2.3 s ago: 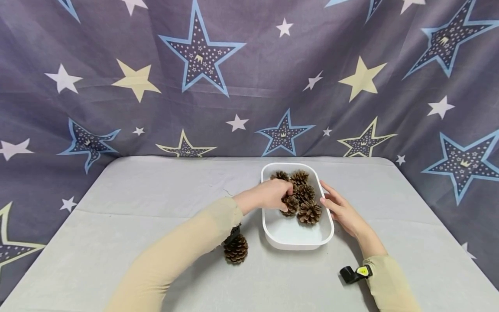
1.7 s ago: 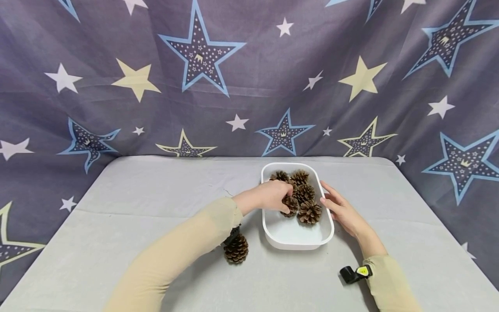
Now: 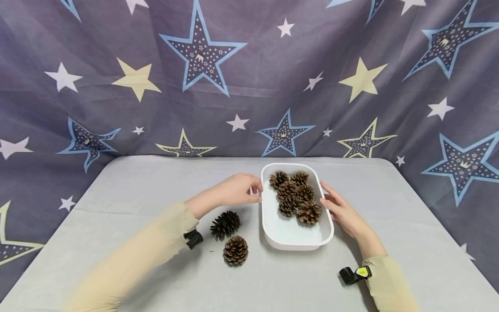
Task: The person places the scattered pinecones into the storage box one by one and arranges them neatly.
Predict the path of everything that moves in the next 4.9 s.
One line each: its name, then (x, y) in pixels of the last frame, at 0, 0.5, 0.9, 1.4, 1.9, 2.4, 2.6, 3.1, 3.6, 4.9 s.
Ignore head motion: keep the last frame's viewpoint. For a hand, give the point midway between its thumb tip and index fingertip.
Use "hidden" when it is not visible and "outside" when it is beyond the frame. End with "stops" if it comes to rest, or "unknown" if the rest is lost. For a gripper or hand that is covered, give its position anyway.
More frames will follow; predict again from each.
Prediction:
large dark pinecone: (225, 224) (225, 224) (225, 224) (226, 224) (226, 220) (229, 218) (230, 217) (234, 213) (238, 208) (288, 211)
left hand: (256, 196) (238, 204) (229, 212) (226, 217) (227, 217) (228, 216) (229, 213) (234, 209) (241, 202) (291, 206)

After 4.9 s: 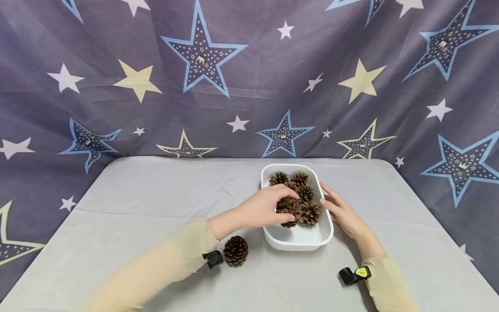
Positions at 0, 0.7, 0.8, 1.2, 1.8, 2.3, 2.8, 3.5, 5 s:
large dark pinecone: (288, 211) (303, 228) (304, 228) (310, 228) (314, 228) stops
left hand: (291, 207) (306, 224) (306, 225) (312, 227) (316, 227) (318, 225) (316, 222) (279, 214) (243, 249)

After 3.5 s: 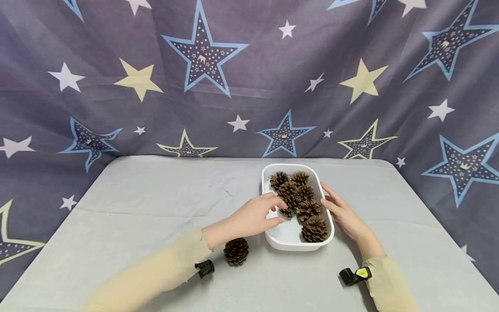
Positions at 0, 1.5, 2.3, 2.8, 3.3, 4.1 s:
round brown pinecone: (236, 250) (237, 249) (237, 249) (238, 247) (243, 237) (260, 212)
left hand: (280, 214) (244, 249) (241, 249) (243, 247) (249, 236) (266, 211)

